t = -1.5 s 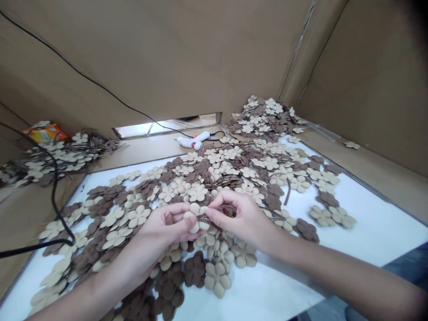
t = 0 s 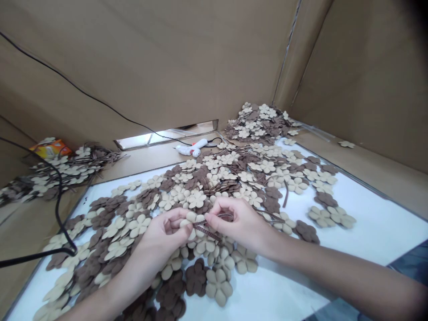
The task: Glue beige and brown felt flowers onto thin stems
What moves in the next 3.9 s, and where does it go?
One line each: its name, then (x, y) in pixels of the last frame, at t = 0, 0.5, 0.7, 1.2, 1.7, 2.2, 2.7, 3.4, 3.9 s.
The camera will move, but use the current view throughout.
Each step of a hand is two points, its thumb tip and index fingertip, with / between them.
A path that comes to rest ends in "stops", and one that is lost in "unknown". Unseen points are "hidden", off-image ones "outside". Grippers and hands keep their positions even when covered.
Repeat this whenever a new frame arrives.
left hand: (202, 224)/(197, 221) (201, 222)/(199, 222) (199, 219)/(200, 219) (202, 219)/(199, 212) (191, 218)/(190, 211) (189, 210)/(201, 223) (199, 216)/(197, 205) (197, 215)/(195, 209) (192, 208)/(196, 206)

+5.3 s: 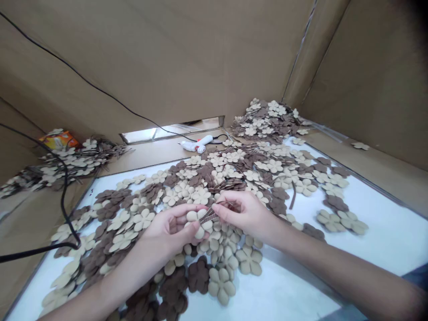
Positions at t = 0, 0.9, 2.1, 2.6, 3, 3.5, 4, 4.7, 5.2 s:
beige felt flower with brown stems: (199, 223) (201, 226) (204, 227) (208, 228) (204, 227) (205, 227) (186, 202) (184, 211) (166, 197)
left hand: (209, 220)/(206, 209) (210, 223)/(207, 209) (210, 224)/(207, 208) (208, 227)/(213, 211) (208, 225)/(212, 213) (206, 221)/(214, 214) (182, 192)/(192, 192) (185, 206)/(191, 202) (168, 188)/(173, 186)
right hand: (214, 208)/(222, 219) (213, 208)/(216, 217) (213, 214)/(214, 221) (215, 213)/(216, 221) (214, 214)/(216, 223) (215, 216)/(221, 226) (229, 206)/(223, 203) (231, 201)/(227, 211) (230, 203)/(227, 213)

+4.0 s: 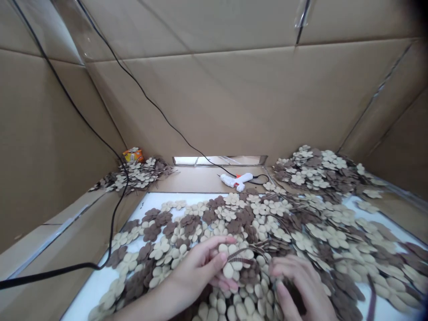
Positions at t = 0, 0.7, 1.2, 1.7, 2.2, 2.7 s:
beige felt flower with brown stems: (233, 259) (232, 272) (212, 243) (215, 252) (214, 251) (237, 285)
left hand: (235, 251)/(235, 243) (237, 271)/(236, 258) (218, 237)/(217, 229) (226, 250)/(222, 234) (224, 252)/(216, 233) (240, 281)/(246, 267)
right hand: (282, 283)/(276, 277) (285, 278)/(279, 290) (282, 278)/(278, 291) (288, 286)/(282, 299) (290, 303)/(285, 319) (293, 307)/(286, 320)

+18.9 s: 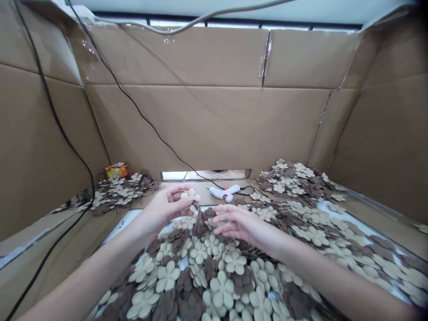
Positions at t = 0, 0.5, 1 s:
beige felt flower with brown stems: (191, 199) (209, 226) (209, 228)
left hand: (197, 198)/(194, 191) (216, 224)/(212, 215) (217, 222)/(213, 218)
right hand: (223, 213)/(215, 209) (216, 236)/(221, 246) (223, 234)/(224, 245)

